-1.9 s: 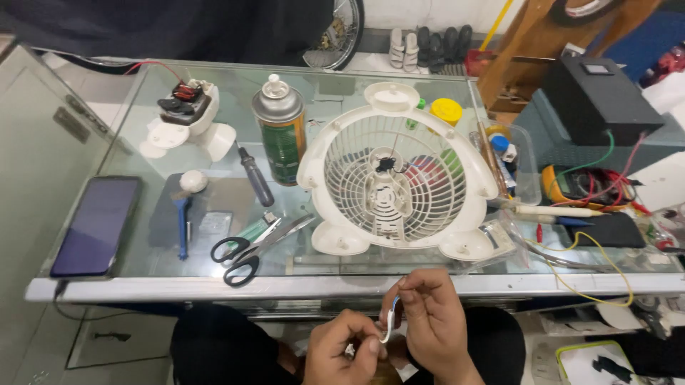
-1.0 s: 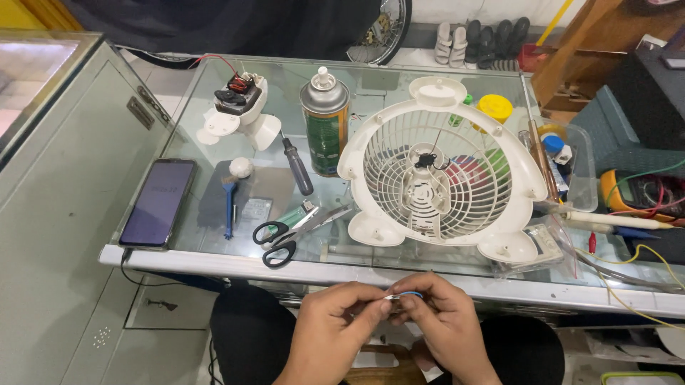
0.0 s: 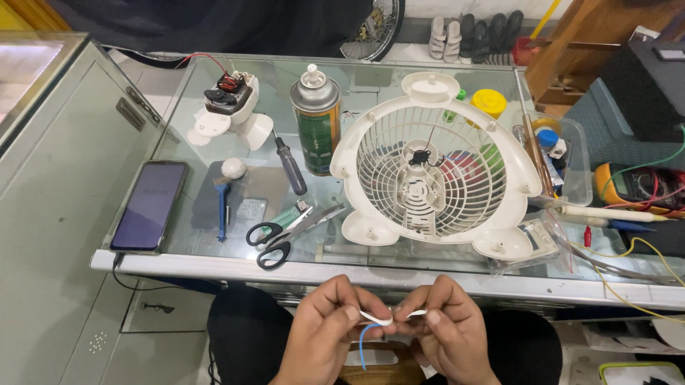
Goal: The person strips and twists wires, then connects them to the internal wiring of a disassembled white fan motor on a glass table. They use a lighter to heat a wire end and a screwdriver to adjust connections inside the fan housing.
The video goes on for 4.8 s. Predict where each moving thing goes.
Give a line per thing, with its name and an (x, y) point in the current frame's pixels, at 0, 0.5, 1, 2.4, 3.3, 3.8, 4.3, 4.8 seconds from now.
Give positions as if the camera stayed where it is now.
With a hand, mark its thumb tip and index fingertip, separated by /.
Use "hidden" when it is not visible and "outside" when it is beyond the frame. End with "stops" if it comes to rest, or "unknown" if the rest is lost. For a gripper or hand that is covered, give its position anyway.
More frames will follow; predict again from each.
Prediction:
white power cord with plug: (383, 323) (375, 326) (378, 315) (377, 329) (387, 341) (393, 335) (377, 325) (375, 326)
short blue wire: (362, 342) (376, 313) (381, 300) (369, 300) (359, 312) (367, 303) (355, 299) (362, 289)
left hand: (359, 306)/(353, 316) (373, 282)/(379, 290) (398, 309)/(392, 285) (384, 298)/(381, 291) (364, 311)/(369, 318) (368, 301)/(370, 306) (364, 300)/(364, 299) (370, 291)/(367, 292)
right hand: (429, 310)/(431, 315) (408, 293)/(394, 267) (393, 313)/(393, 313) (399, 351)/(395, 301) (420, 307)/(409, 305) (429, 296)/(413, 296) (382, 311)/(381, 292) (386, 304)/(371, 297)

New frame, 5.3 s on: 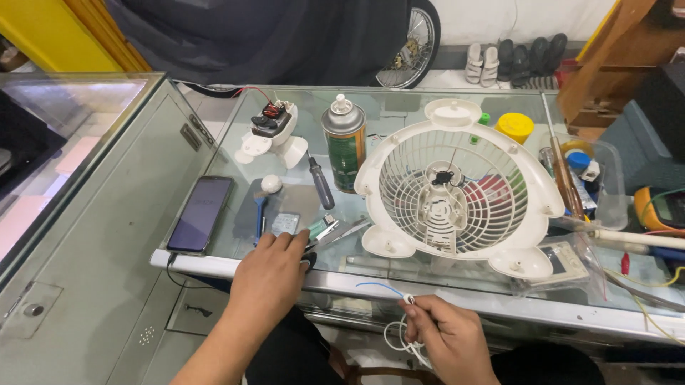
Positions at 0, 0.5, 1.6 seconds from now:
white power cord with plug: (407, 332) (430, 337) (332, 307)
short blue wire: (380, 286) (412, 288) (317, 260)
black-handled scissors: (324, 241) (275, 268) (301, 273)
left hand: (305, 266)/(302, 231) (256, 303)/(265, 270) (297, 306)/(300, 264)
right hand: (410, 310)/(401, 311) (442, 309)/(428, 315) (328, 266)/(318, 281)

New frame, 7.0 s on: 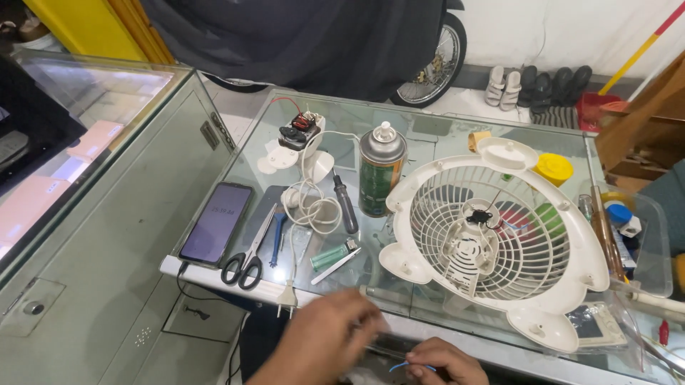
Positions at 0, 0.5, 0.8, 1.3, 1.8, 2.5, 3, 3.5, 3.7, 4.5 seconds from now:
short blue wire: (409, 366) (472, 307) (528, 255) (683, 112) (679, 117) outside (675, 121) (672, 130) outside (647, 135)
green lighter: (334, 255) (329, 246) (377, 227) (601, 134) (567, 152) (601, 142) (586, 120) (591, 129) (594, 134) (586, 161)
left hand: (371, 317)/(371, 307) (318, 262)/(316, 242) unknown

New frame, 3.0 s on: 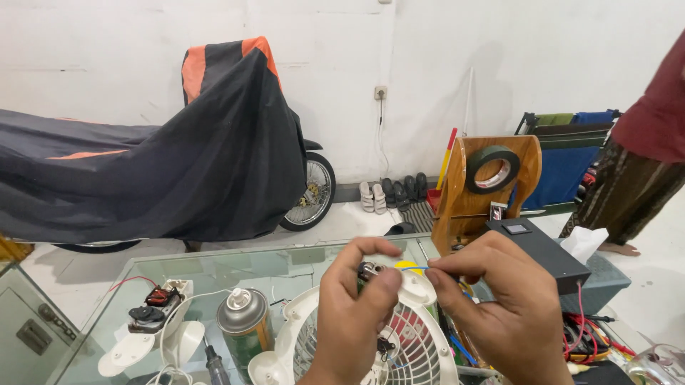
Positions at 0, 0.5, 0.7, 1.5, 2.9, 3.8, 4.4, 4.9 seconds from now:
short blue wire: (414, 268) (417, 274) (426, 276) (404, 281) (400, 282) (403, 280) (400, 285) (406, 282)
green lighter: (367, 276) (369, 285) (373, 287) (384, 303) stops
left hand: (397, 272)/(397, 265) (402, 276)/(404, 273) (409, 281)/(411, 284) (379, 284)/(396, 321) (379, 277)/(393, 312) (373, 276)/(390, 314) (377, 277)/(392, 315) (376, 279)/(393, 320)
right hand: (430, 269)/(436, 271) (425, 276)/(429, 277) (437, 271)/(440, 274) (422, 280)/(426, 286) (415, 280)/(419, 286) (418, 278)/(422, 284) (415, 283)/(419, 287) (421, 281)/(424, 286)

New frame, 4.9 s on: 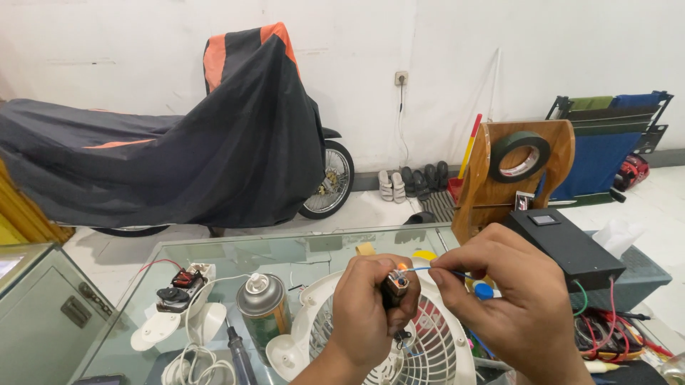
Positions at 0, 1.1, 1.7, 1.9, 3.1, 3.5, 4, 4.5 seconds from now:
short blue wire: (420, 268) outside outside outside outside outside outside outside
green lighter: (395, 288) outside outside outside outside outside outside outside
left hand: (390, 265)/(406, 306) outside outside outside outside outside outside outside
right hand: (435, 267)/(439, 273) outside outside outside outside outside outside outside

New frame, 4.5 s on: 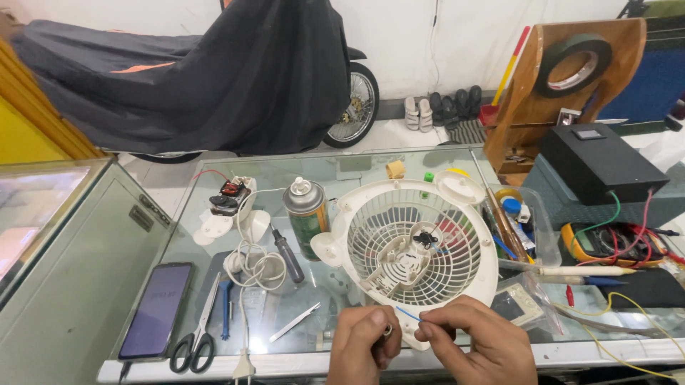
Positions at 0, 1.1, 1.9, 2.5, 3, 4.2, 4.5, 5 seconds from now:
short blue wire: (409, 314) (407, 334) (404, 334) (404, 336) (404, 337) (416, 351) (412, 344) (424, 359)
green lighter: (383, 333) (389, 336) (389, 339) (385, 338) (392, 343) (334, 328) (341, 323) (341, 323)
left hand: (384, 313)/(395, 349) (388, 320)/(403, 348) (385, 317)/(407, 342) (381, 317)/(401, 348) (386, 323)/(402, 338) (336, 342)/(334, 315) (358, 339)/(366, 329) (391, 340)/(403, 336)
right hand: (424, 323)/(423, 320) (419, 336)/(418, 331) (418, 339)/(416, 334) (418, 340)/(419, 337) (418, 340)/(416, 336) (425, 352)/(429, 350) (432, 345)/(424, 345) (434, 360)/(423, 375)

